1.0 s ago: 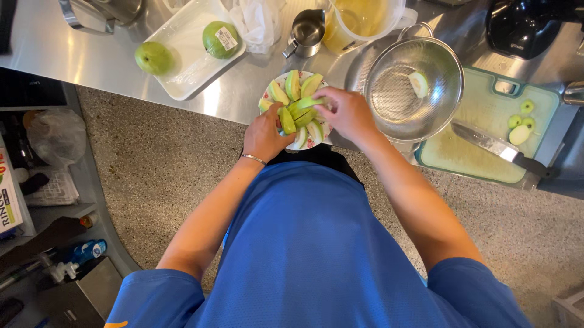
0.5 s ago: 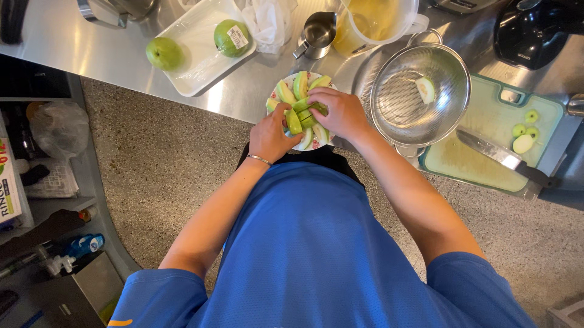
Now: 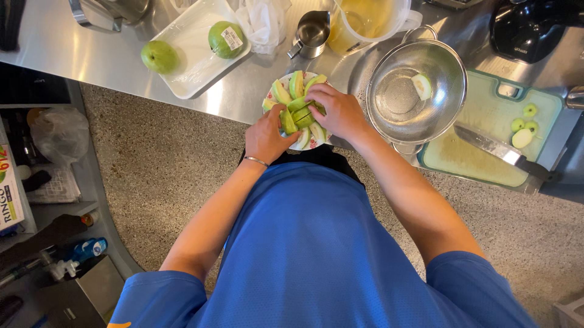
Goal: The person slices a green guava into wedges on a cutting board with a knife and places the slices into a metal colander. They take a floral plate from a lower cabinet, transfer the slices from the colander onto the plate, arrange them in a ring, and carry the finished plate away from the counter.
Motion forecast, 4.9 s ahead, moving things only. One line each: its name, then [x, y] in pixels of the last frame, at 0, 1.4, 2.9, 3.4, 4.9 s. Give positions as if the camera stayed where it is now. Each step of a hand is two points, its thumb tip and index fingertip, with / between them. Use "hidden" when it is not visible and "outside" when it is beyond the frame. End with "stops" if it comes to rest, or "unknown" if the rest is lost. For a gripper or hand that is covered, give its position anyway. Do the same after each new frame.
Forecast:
pale guava wedge: [422, 87] [422, 87] [412, 89] [416, 87] [412, 105]
green guava wedge: [288, 122] [300, 120] [293, 114] [295, 113] [297, 121]
left hand: [300, 134]/[285, 108] [301, 130]/[298, 116] [292, 122]/[289, 111] [259, 112]/[254, 105] [265, 110]/[277, 103]
right hand: [307, 108]/[306, 100] [342, 120]/[341, 116] [409, 90]/[419, 68] [408, 83]/[423, 70] [326, 128]/[326, 113]

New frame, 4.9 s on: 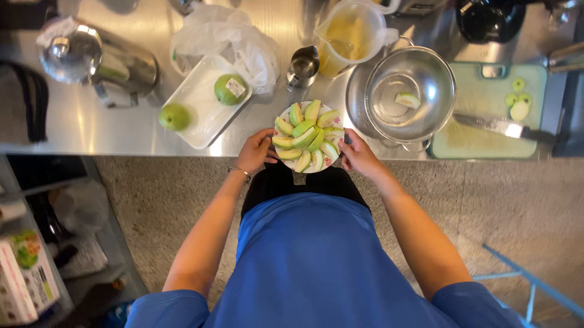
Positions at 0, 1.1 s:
floral plate: [308, 136] [188, 267]
green guava wedge: [305, 138] [189, 268]
green guava wedge: [303, 128] [179, 265]
left hand: [273, 134]/[282, 126] [204, 294]/[186, 286]
right hand: [333, 138]/[329, 125] [200, 234]/[195, 230]

